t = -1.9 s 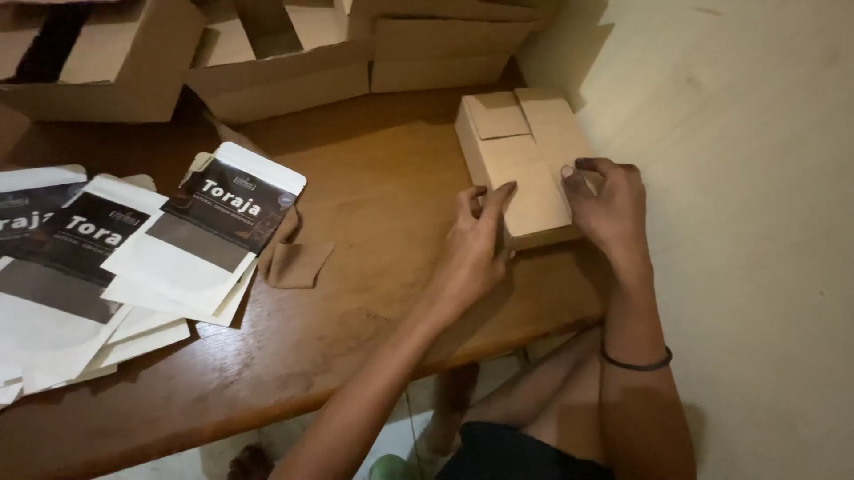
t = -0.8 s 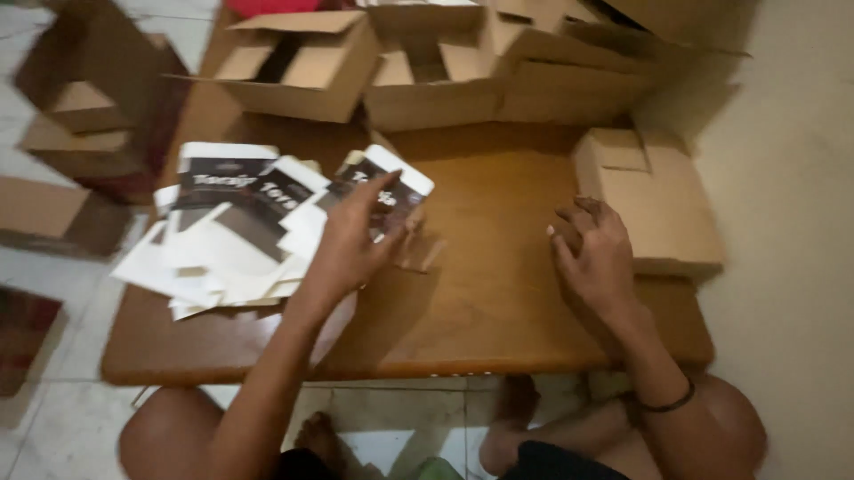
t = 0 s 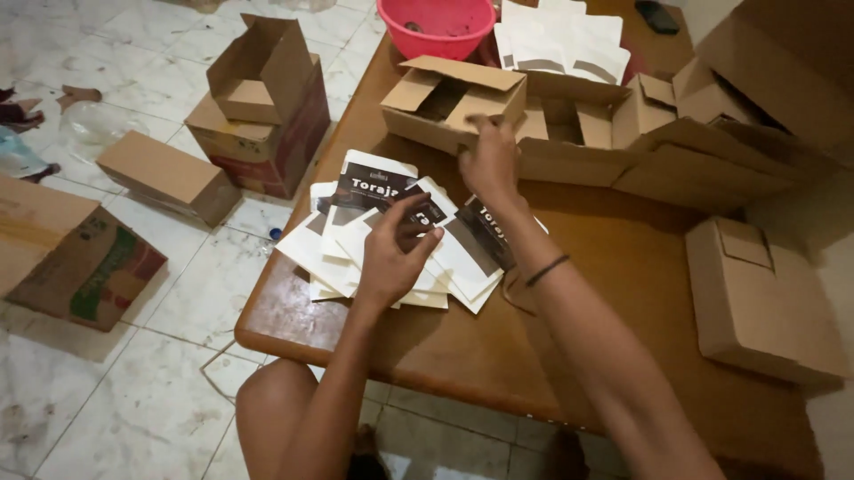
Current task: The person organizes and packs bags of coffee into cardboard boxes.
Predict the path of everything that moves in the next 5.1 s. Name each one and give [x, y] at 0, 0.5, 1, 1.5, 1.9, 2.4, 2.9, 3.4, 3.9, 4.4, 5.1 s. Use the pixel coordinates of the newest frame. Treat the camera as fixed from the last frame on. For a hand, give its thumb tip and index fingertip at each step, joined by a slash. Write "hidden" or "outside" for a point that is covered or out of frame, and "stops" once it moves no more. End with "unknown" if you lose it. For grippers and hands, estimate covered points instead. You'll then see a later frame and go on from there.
open brown cardboard box: [454, 107] [436, 116] [526, 246] [611, 313] [611, 322] [590, 316] [587, 313] [585, 329] [610, 320] [676, 302] [672, 293]
Toraja coffee pouch: [480, 243] [480, 243] [480, 243] [480, 243] [480, 243] [480, 243] [480, 243] [480, 243] [480, 243] [480, 243] [507, 242]
left hand: [441, 232]/[426, 194] [458, 233]/[430, 197] [493, 270]/[488, 272] [582, 300]/[579, 302] [555, 301]/[543, 276] [591, 290]/[604, 220] [593, 226]/[573, 221] [585, 226]/[570, 218] [581, 242]/[587, 210] [645, 216]/[648, 198] [516, 269]/[499, 207]
right hand: [465, 155]/[466, 118] [490, 161]/[474, 138] [554, 369]/[565, 323] [692, 339]/[691, 304] [761, 345]/[759, 331] [679, 334]/[679, 318] [677, 342]/[669, 348] [636, 454]/[640, 330] [706, 346]/[754, 299] [812, 361]/[829, 323] [810, 351]/[827, 331]

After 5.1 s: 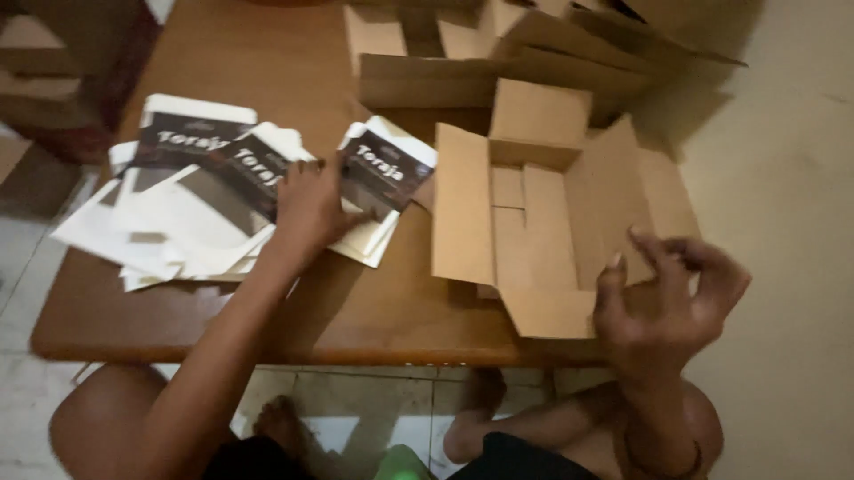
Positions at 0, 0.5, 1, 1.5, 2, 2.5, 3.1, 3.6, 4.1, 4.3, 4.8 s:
Toraja coffee pouch: [371, 187] [324, 166] [264, 108] [281, 126] [296, 137] [294, 143] [289, 155] [289, 183] [312, 215] [311, 218] [307, 231]
left hand: [376, 216]/[345, 147] [326, 224]/[294, 185] [258, 165]/[268, 163] [311, 188]/[301, 180] [319, 195]/[302, 173] [290, 160]/[297, 174] [304, 173]/[303, 179] [305, 181]/[288, 176] [314, 191]/[300, 176] [305, 174]/[301, 186] [309, 174]/[305, 188]
right hand: [628, 257]/[639, 234] [353, 267]/[352, 216] [278, 192]/[326, 139] [309, 200]/[317, 181] [317, 198]/[322, 180] [325, 172]/[335, 187] [301, 172]/[314, 183] [303, 181]/[315, 188] [321, 192]/[333, 184] [314, 183]/[323, 179] [308, 173]/[324, 178]

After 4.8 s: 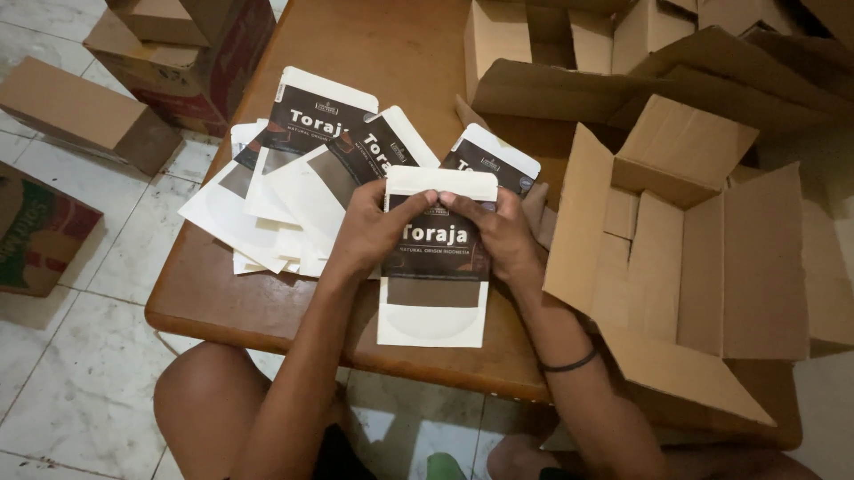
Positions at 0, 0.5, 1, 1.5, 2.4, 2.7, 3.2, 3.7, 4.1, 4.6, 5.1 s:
Toraja coffee pouch: [436, 256] [440, 257] [441, 257] [444, 255] [446, 250] [446, 247] [450, 243] [450, 236] [451, 230] [444, 230] [437, 244]
left hand: [443, 193]/[431, 205] [449, 190]/[434, 204] [441, 190]/[430, 205] [440, 188]/[429, 199] [434, 183]/[426, 183] [426, 178]/[418, 187] [418, 178]/[409, 181] [401, 170]/[412, 176] [418, 171]/[413, 178] [398, 168]/[408, 169] [429, 171]/[426, 191]
right hand: [438, 190]/[446, 193] [437, 188]/[449, 197] [443, 188]/[455, 195] [451, 186]/[462, 193] [458, 183]/[467, 185] [461, 180]/[467, 178] [469, 177]/[477, 168] [487, 166]/[491, 168] [492, 158]/[487, 165] [495, 159]/[486, 160] [464, 175]/[467, 173]

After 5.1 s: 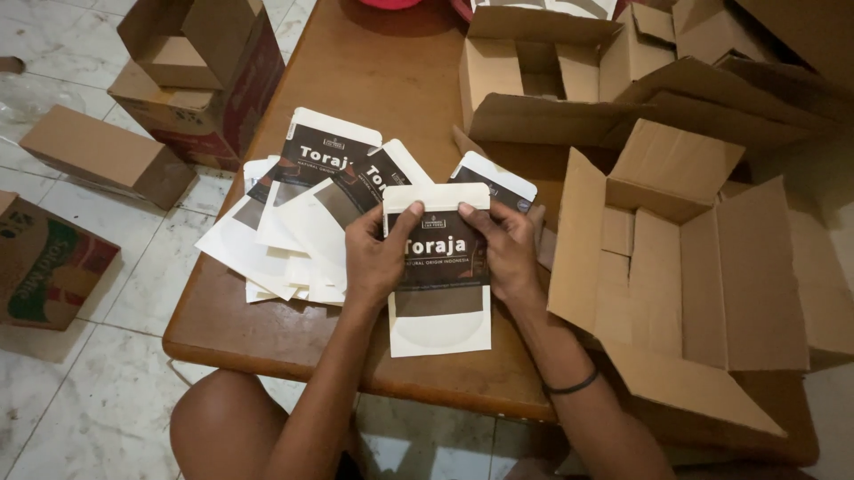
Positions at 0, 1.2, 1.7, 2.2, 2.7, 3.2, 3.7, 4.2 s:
Toraja coffee pouch: [438, 268] [455, 213] [442, 189] [435, 177] [436, 172] [435, 165] [441, 158] [441, 151]
left hand: [427, 200]/[425, 218] [442, 218]/[433, 210] [434, 212]/[429, 209] [424, 210]/[421, 216] [432, 212]/[426, 214] [454, 234]/[431, 219] [458, 235]/[434, 213] [415, 205]/[425, 207]
right hand: [461, 202]/[464, 200] [518, 180]/[487, 191] [428, 228]/[445, 216] [427, 225]/[442, 214] [435, 222]/[449, 214] [472, 192]/[459, 205] [469, 197]/[461, 212] [454, 206]/[455, 216]

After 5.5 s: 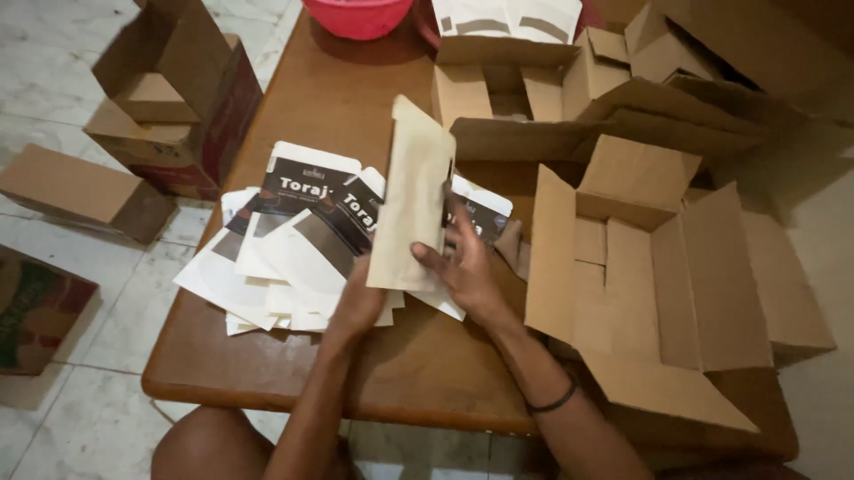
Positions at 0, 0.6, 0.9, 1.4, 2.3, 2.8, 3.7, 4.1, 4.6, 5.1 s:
Toraja coffee pouch: [412, 197] [408, 198] [402, 212] [407, 244] [422, 238] [426, 271] [431, 312] [432, 309] [433, 301] [434, 293]
left hand: [398, 252]/[401, 247] [410, 239]/[404, 251] [427, 262]/[396, 247] [425, 252]/[396, 262] [412, 253]/[399, 223] [413, 248]/[402, 261] [423, 250]/[404, 264] [423, 247]/[405, 262] [409, 240]/[399, 254] [407, 235]/[399, 238]
right hand: [411, 244]/[451, 186] [418, 242]/[430, 236] [420, 250]/[434, 237] [426, 259]/[440, 244] [436, 233]/[452, 237] [419, 241]/[438, 244] [419, 246]/[437, 253] [420, 245]/[440, 251] [432, 236]/[442, 238] [447, 229]/[458, 224]

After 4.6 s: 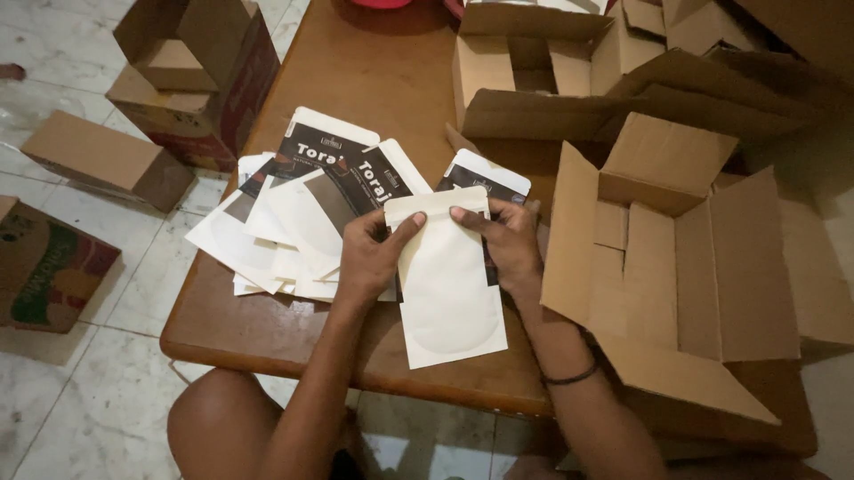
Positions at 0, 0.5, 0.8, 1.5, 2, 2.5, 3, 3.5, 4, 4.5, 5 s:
Toraja coffee pouch: [446, 276] [448, 268] [449, 263] [449, 252] [460, 241] [453, 218] [447, 215] [437, 210] [430, 206] [429, 206] [416, 197]
left hand: [425, 213]/[413, 227] [422, 208]/[414, 211] [405, 205]/[410, 205] [396, 203]/[404, 212] [418, 215]/[423, 222] [411, 210]/[418, 221] [400, 206]/[410, 217] [395, 201]/[408, 210] [383, 202]/[396, 210] [382, 200]/[395, 206] [363, 201]/[381, 206]
right hand: [448, 210]/[458, 213] [463, 204]/[475, 200] [474, 194]/[481, 198] [485, 188]/[489, 203] [496, 181]/[503, 198] [520, 169]/[499, 182] [496, 176]/[488, 186] [481, 183]/[479, 183] [470, 195]/[470, 194] [457, 214]/[462, 216] [454, 209]/[458, 211]

